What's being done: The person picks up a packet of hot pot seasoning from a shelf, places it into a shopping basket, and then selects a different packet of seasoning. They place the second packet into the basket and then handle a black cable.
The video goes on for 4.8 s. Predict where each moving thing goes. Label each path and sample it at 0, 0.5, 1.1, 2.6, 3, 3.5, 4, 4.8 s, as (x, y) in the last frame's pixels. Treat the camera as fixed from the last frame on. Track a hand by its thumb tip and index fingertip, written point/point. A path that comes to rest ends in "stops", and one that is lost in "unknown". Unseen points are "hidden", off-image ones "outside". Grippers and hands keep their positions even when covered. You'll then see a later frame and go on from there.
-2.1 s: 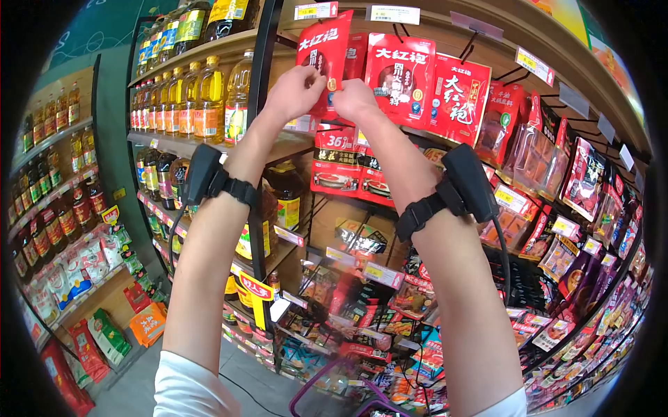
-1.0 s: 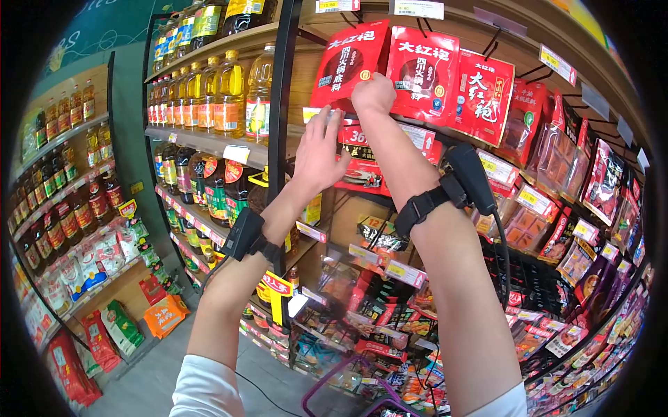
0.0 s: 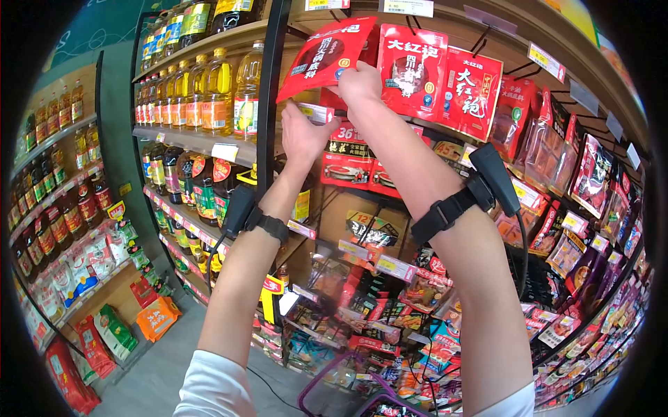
red hot pot seasoning packet: (327, 58) (318, 54) (313, 45) (375, 356) (382, 377) stops
black cable: hidden hidden hidden hidden outside outside outside (438, 408)
left hand: (337, 121)/(293, 102) (336, 122)/(291, 103) (335, 123)/(285, 101) (361, 370)/(367, 364) (371, 379)/(378, 376) (373, 379)/(378, 375) (375, 382)/(380, 380) (373, 378)/(378, 374)
right hand: (344, 71)/(337, 67) (348, 64)/(336, 57) (347, 50)/(345, 42) (403, 407)/(403, 400) outside outside outside (428, 409)/(421, 405)

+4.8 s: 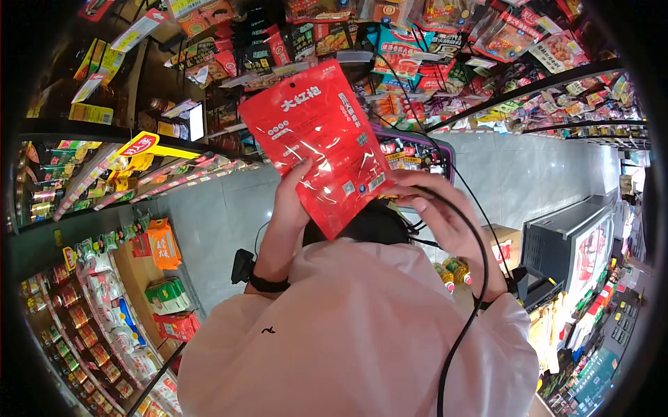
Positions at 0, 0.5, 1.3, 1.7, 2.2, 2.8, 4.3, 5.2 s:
red hot pot seasoning packet: (316, 144) (297, 153) (289, 166) (293, 172) (277, 175) (279, 175) (460, 194) (382, 226)
black cable: (433, 194) (334, 277) (334, 293) (320, 339) (315, 289) (315, 281) (480, 318) (501, 228)
left hand: (305, 160)/(314, 146) (286, 167)/(295, 149) (278, 179)/(288, 161) (284, 183)/(292, 165) (266, 188)/(273, 166) (264, 193)/(274, 171) (449, 206)/(450, 187) (366, 232)/(366, 216)
right hand: (415, 201)/(400, 192) (330, 276)/(314, 267) (324, 294)/(304, 286) (335, 332)/(305, 330) (331, 278)/(310, 263) (337, 262)/(320, 255) (475, 303)/(479, 297) (492, 234)/(502, 207)

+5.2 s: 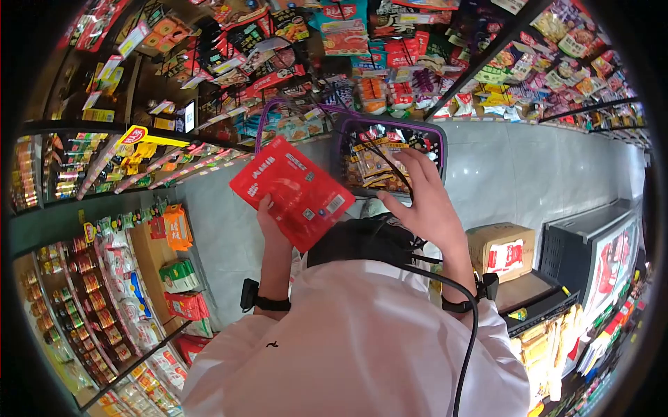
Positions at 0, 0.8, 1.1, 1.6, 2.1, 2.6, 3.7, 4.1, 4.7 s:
red hot pot seasoning packet: (292, 192) (289, 203) (268, 208) (250, 187) (248, 161) (290, 150) (281, 139) (279, 139) (274, 146)
black cable: (405, 186) (376, 177) (348, 176) (311, 106) (250, 117) (297, 96) (313, 46) (296, 99) (261, 96)
left hand: (268, 195)/(279, 182) (281, 201)/(287, 188) (264, 205)/(269, 191) (252, 190)/(259, 177) (259, 165)/(267, 154) (293, 151)/(308, 146) (288, 143)/(299, 136) (287, 143)/(298, 137) (281, 149)/(294, 141)
right hand: (389, 193)/(401, 156) (371, 180)/(364, 163) (337, 179)/(320, 156) (298, 83)/(291, 88) (252, 118)/(245, 109) (299, 100)/(289, 87) (321, 52)/(313, 48) (298, 98)/(291, 94) (268, 97)/(264, 91)

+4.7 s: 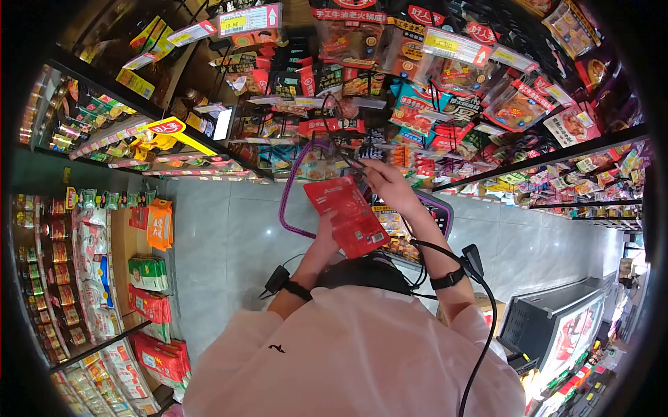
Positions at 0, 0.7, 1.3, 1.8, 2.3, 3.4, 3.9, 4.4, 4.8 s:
red hot pot seasoning packet: (347, 215) (377, 230) (434, 232) (471, 262) stops
black cable: (357, 165) (442, 220) (457, 248) (466, 262) (466, 268) (475, 241) (474, 236) (479, 243) (472, 243)
left hand: (337, 210)/(348, 204) (378, 232)/(385, 227) (402, 205)/(411, 208) (336, 187)/(349, 184) (428, 196)/(427, 192) (473, 248)/(475, 230) (463, 244)/(465, 231) (473, 248)/(475, 241) (467, 251)/(467, 244)
right hand: (367, 171)/(360, 160) (443, 230)/(436, 231) (460, 258)/(453, 251) (472, 254)/(465, 247) (472, 280)/(469, 268) (480, 251)/(479, 240) (480, 247)/(477, 241) (483, 247)/(478, 249) (472, 250)/(468, 252)

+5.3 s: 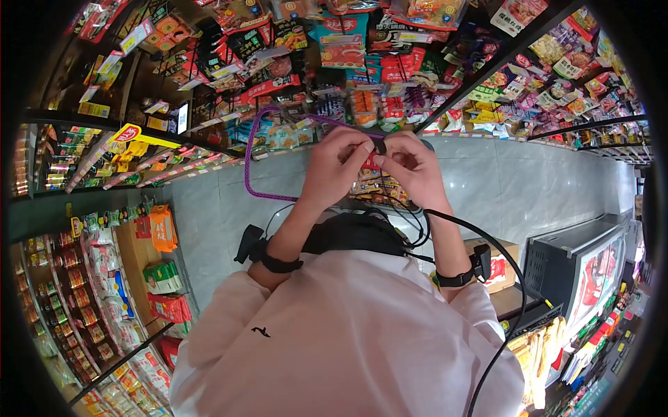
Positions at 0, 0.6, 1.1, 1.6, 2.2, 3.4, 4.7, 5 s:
black cable: (379, 147) (376, 144) (382, 151) (395, 150) (324, 151) (280, 189) (370, 179) (375, 164)
left hand: (368, 147)/(368, 144) (354, 135)/(353, 131) (362, 164)/(365, 160) (367, 165)/(370, 156) (225, 96)/(245, 90) (161, 149)/(168, 133) (356, 192)/(354, 151) (369, 200)/(376, 181)
right hand: (379, 160)/(381, 146) (385, 159)/(386, 158) (398, 154)/(398, 150) (415, 143)/(411, 137) (367, 173)/(362, 178) (383, 156)/(378, 155) (373, 173)/(373, 173) (405, 145)/(399, 151)

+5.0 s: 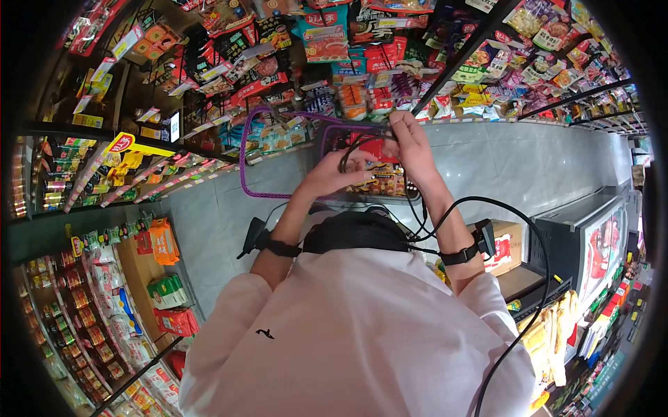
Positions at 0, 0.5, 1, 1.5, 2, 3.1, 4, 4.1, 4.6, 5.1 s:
black cable: (367, 140) (381, 136) (371, 159) (368, 161) (367, 162) (365, 159) (374, 145) (374, 149) (372, 146) (376, 142)
left hand: (366, 178)/(370, 159) (400, 186)/(390, 144) (375, 147)/(382, 151) (366, 131)/(386, 144) (360, 133)/(379, 139) (361, 127)/(385, 130) (363, 132)/(374, 127) (361, 132)/(377, 129) (363, 127)/(371, 135) (368, 150)/(364, 146)
right hand: (394, 116)/(389, 124) (409, 104)/(398, 113) (401, 113)/(397, 114) (369, 202)/(362, 209) (381, 150)/(376, 148) (372, 156)/(367, 149) (382, 142)/(377, 142) (379, 149)/(374, 150) (374, 154)/(381, 151) (378, 141)/(386, 141)

